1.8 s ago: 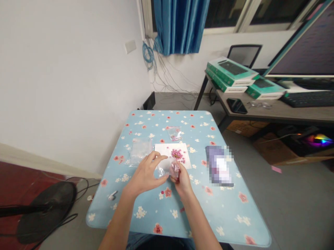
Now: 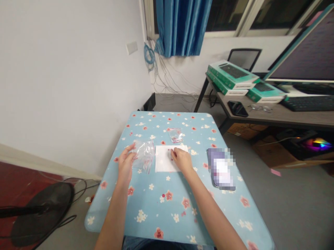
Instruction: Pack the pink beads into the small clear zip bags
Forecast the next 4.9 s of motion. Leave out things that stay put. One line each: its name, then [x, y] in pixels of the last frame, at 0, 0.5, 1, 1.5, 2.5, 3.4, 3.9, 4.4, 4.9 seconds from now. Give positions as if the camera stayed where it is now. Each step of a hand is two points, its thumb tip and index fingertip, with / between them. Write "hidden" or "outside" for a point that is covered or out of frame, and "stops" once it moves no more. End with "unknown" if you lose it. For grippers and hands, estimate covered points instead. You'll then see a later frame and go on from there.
small clear zip bag: [175, 136] [175, 136] [175, 136] [175, 136] [175, 136] [178, 134] [180, 160] [177, 160] [175, 162]
left hand: [136, 153]/[135, 145] [136, 152]/[136, 145] [140, 149]/[139, 144] [171, 162]/[175, 159] [170, 160]/[172, 159] [170, 160]/[172, 159] [166, 157]/[169, 160] [169, 159]/[167, 164] [171, 161]/[170, 163]
right hand: [172, 151]/[174, 156] [174, 151]/[175, 155] [175, 151]/[175, 155] [175, 151]/[175, 155] [183, 143]/[181, 152] [185, 137]/[184, 138] [188, 153]/[186, 154] [184, 154]/[186, 149] [171, 163]/[172, 170]

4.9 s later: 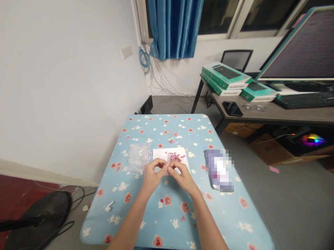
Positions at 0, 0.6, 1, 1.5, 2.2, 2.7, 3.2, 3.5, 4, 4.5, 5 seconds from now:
right hand: [167, 167]/[169, 173] [169, 164]/[170, 169] [171, 162]/[170, 168] [170, 164]/[168, 170] [168, 167]/[167, 171] [168, 167]/[166, 173] [168, 167]/[166, 172] [168, 167]/[168, 174] [167, 166]/[167, 168] [168, 166]/[166, 165] [168, 167]/[167, 171]

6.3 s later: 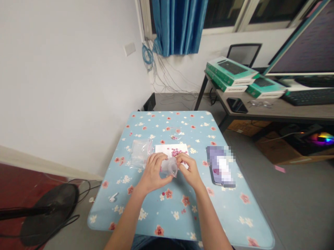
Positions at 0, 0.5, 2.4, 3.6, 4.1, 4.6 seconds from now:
small clear zip bag: [169, 167] [168, 167] [172, 159] [169, 158] [166, 158] [143, 153]
left hand: [170, 174]/[169, 160] [165, 165]/[168, 160] [163, 155]/[162, 159] [163, 157]/[160, 153] [156, 157]/[157, 152] [133, 152]/[135, 150]
right hand: [177, 163]/[180, 168] [172, 161]/[172, 163] unknown

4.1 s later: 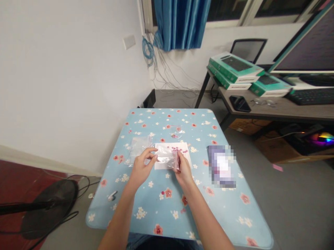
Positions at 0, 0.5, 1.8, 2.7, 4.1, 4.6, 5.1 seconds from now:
small clear zip bag: [166, 157] [142, 151] stops
left hand: [156, 156]/[157, 151] [132, 150]/[134, 149] [150, 156]/[151, 146] stops
right hand: [177, 150]/[176, 157] [183, 149]/[184, 158] [179, 142]/[180, 152] [167, 148]/[168, 149] [165, 148]/[167, 151] [180, 129]/[184, 131] [180, 128]/[181, 130]

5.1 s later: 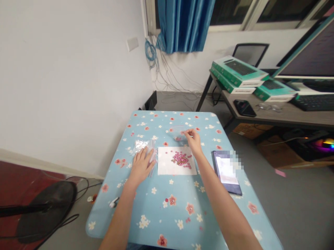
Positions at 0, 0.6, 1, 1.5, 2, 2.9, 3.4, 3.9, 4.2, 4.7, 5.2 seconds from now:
small clear zip bag: [180, 134] [174, 162] [174, 164] [175, 168] [173, 169] [173, 172] [174, 175] [175, 174] [178, 172] [180, 173] [175, 172]
left hand: [153, 161]/[153, 150] [165, 161]/[167, 163] [169, 167]/[167, 170] [173, 169]/[172, 171] [173, 171]/[173, 175] [174, 174]/[170, 181] [171, 178]/[167, 185] [180, 186]/[175, 161] [175, 181]/[175, 163] [172, 181]/[174, 165] [169, 180]/[174, 159]
right hand: [184, 132]/[185, 134] [178, 155]/[178, 156] [180, 159]/[179, 159] [173, 172]/[174, 174] [174, 175]/[174, 172] [177, 176]/[177, 183] [181, 174]/[181, 180] [183, 174]/[182, 179] [186, 176]/[185, 181] [191, 173]/[193, 180] [185, 163]/[179, 165]

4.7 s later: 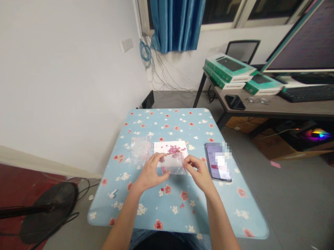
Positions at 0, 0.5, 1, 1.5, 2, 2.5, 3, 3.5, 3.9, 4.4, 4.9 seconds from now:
small clear zip bag: [173, 163] [169, 163] [171, 165] [170, 164] [166, 164] [165, 164] [142, 150] stops
left hand: [166, 172]/[168, 157] [163, 170]/[168, 150] [171, 173]/[172, 156] [166, 169]/[169, 159] [165, 164]/[166, 155] [162, 161]/[162, 157] [133, 149]/[132, 144] [132, 149]/[131, 147] [135, 151]/[134, 147] [149, 156]/[150, 146] [149, 156]/[150, 147]
right hand: [183, 163]/[185, 168] [178, 154]/[173, 157] [176, 155]/[175, 161] [173, 156]/[174, 161] [168, 158]/[168, 166] [168, 160]/[168, 166] [174, 142]/[174, 153] [168, 144]/[170, 147] stops

